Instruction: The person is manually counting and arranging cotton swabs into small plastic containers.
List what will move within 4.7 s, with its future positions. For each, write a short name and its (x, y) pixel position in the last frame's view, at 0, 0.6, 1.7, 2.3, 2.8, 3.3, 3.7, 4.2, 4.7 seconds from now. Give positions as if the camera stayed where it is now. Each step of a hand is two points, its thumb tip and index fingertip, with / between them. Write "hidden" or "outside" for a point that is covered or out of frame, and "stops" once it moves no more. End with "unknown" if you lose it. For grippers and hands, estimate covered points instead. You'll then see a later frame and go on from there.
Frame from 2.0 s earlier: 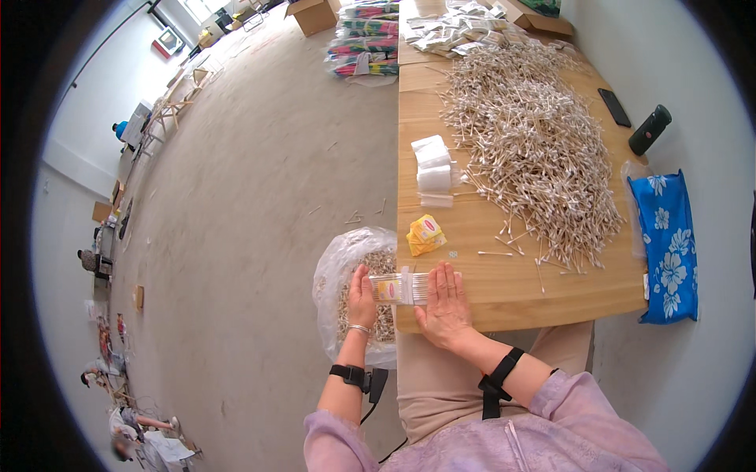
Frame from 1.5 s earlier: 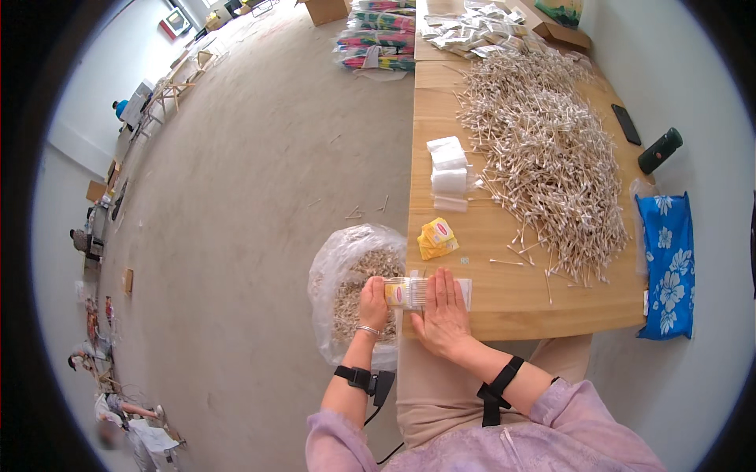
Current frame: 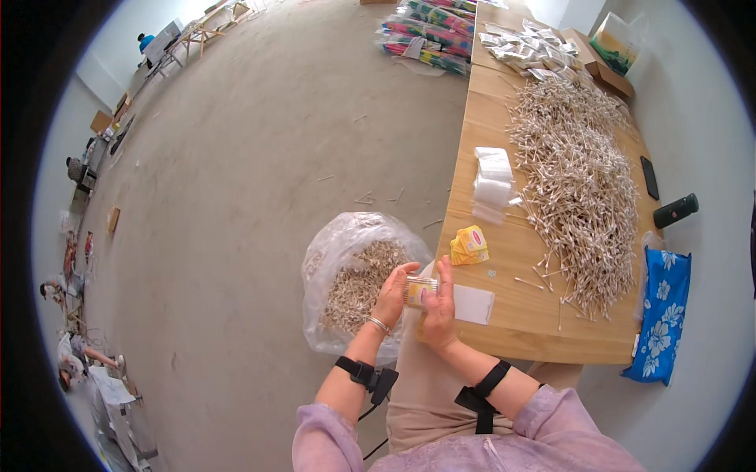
left hand: (401, 268)/(416, 265) (428, 282)/(426, 263) (504, 309)/(509, 301) (500, 311)/(505, 292) (503, 312)/(508, 284) (506, 310)/(508, 287) (507, 309)/(509, 287) (507, 307)/(511, 286) (505, 302)/(509, 292)
right hand: (430, 291)/(443, 262) (520, 286)/(533, 271) (519, 287)/(521, 284) (534, 255)/(533, 249) (524, 228)/(527, 221) (540, 274)/(541, 269) (537, 268)/(538, 263) (528, 271)/(528, 263) (538, 291)/(542, 285)

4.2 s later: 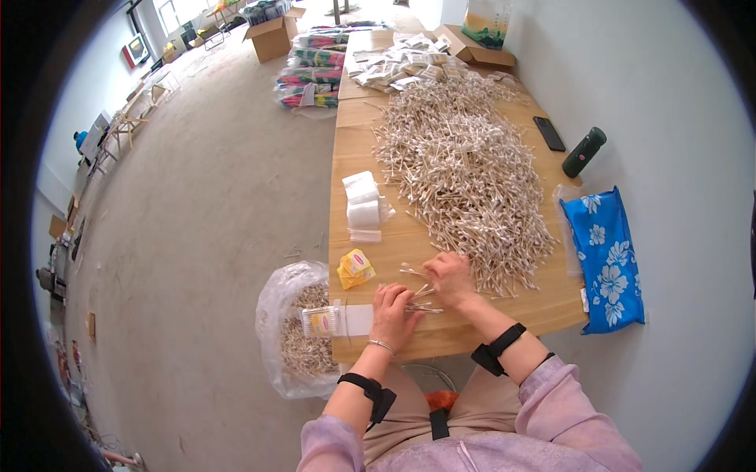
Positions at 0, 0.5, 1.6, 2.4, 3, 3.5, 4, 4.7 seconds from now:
row of cotton swabs: (422, 306) (425, 300) (422, 305) (419, 304) (414, 301) (408, 299) (402, 304) (398, 313)
left hand: (418, 313)/(412, 294) (414, 310)/(413, 299) (414, 309)/(413, 304) (416, 312)/(402, 283) (410, 310)/(404, 295) (409, 308)/(398, 283) (391, 304)/(386, 280) (375, 294)/(374, 277)
right hand: (429, 273)/(427, 266) (446, 288)/(448, 282) (447, 282)/(448, 281) (436, 285)/(431, 279) (449, 297)/(446, 294) (432, 290)/(427, 288) (403, 331)/(415, 294) (403, 346)/(410, 305)

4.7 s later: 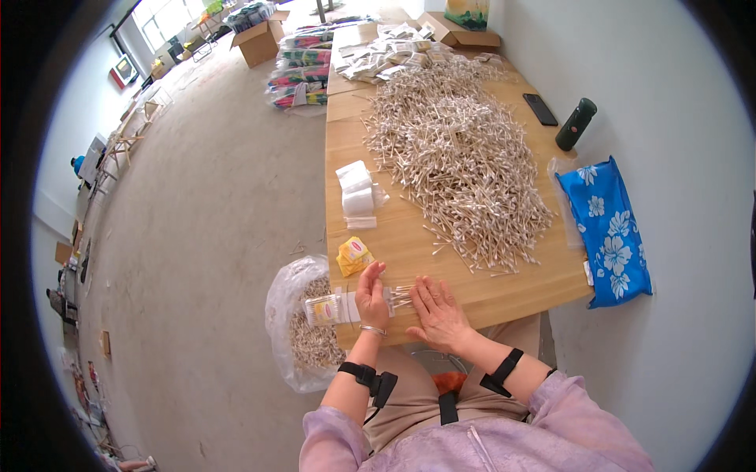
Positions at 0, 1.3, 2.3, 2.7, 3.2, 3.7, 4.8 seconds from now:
right hand: (409, 329)/(414, 288) (421, 300)/(419, 281) (417, 303)/(427, 267) (411, 306)/(424, 270) (420, 295)/(430, 264) (401, 327)/(409, 282) (415, 278)/(415, 253)

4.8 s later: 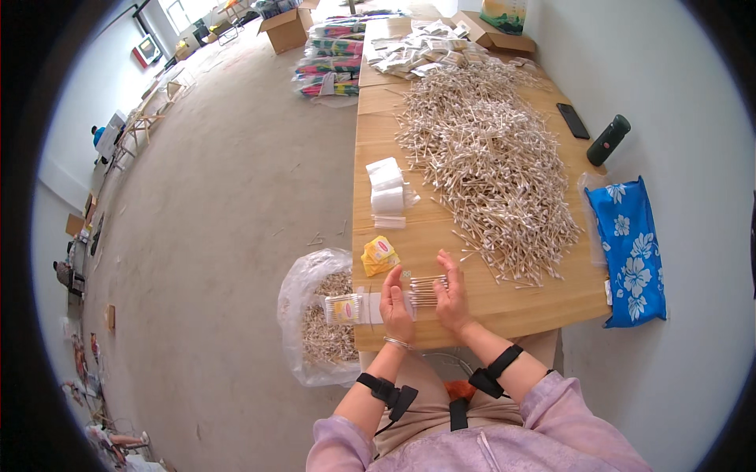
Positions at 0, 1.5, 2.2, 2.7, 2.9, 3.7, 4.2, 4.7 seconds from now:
row of cotton swabs: (425, 290) (425, 294) (416, 298) (413, 301) (410, 302) (418, 301) (411, 303) (420, 301)
left hand: (393, 283)/(396, 268) (436, 315)/(422, 281) (388, 283)/(386, 266) stops
right hand: (436, 283)/(438, 257) (481, 273)/(487, 270) (420, 301)/(428, 272) (411, 327)/(423, 282) (410, 336)/(416, 291) (431, 292)/(438, 265) (423, 291)/(419, 273) (441, 281)/(441, 261)

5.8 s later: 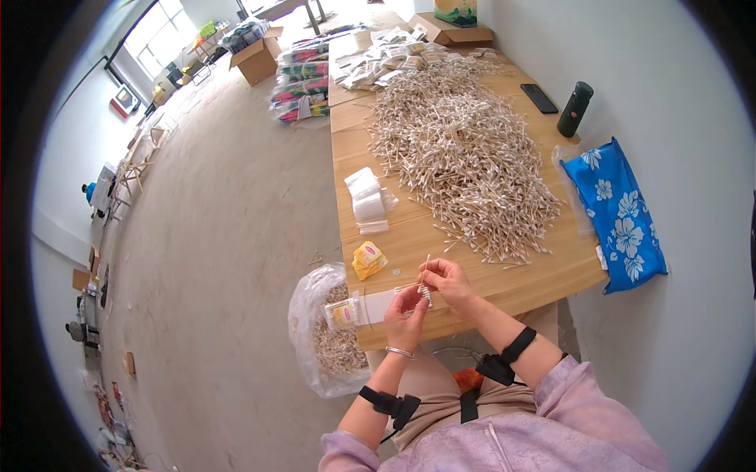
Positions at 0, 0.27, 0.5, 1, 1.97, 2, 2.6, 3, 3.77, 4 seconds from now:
single cotton swab: (425, 270) (414, 290) (416, 306) (417, 313) hidden hidden hidden hidden hidden hidden
left hand: (424, 298)/(417, 287) (409, 295)/(408, 292) (408, 305)/(407, 302) (415, 312)/(412, 311) (387, 296)/(380, 284) (386, 294)/(378, 281) (384, 286)/(385, 271) (413, 294)/(405, 277) (400, 292)/(397, 279) (377, 289)/(378, 276)
right hand: (422, 273)/(419, 270) (422, 285)/(422, 287) (420, 313)/(421, 315) (421, 322)/(420, 323) (419, 280)/(419, 279) (418, 280)/(417, 279) (426, 285)/(421, 266) (447, 284)/(431, 268) (455, 315)/(460, 311) (438, 286)/(436, 276)

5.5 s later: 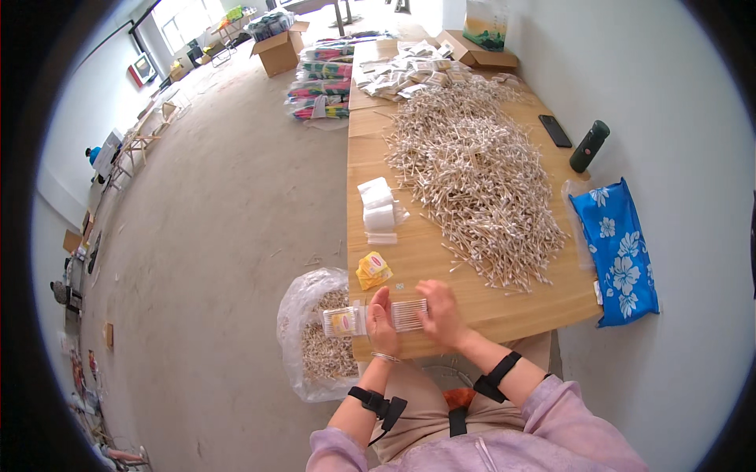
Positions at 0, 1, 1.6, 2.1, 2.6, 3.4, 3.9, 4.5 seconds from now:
right hand: (422, 311)/(423, 285) (443, 263)/(442, 258) (438, 297)/(434, 282) (418, 311)/(425, 281) (401, 350)/(415, 301) (410, 348)/(417, 301) unknown

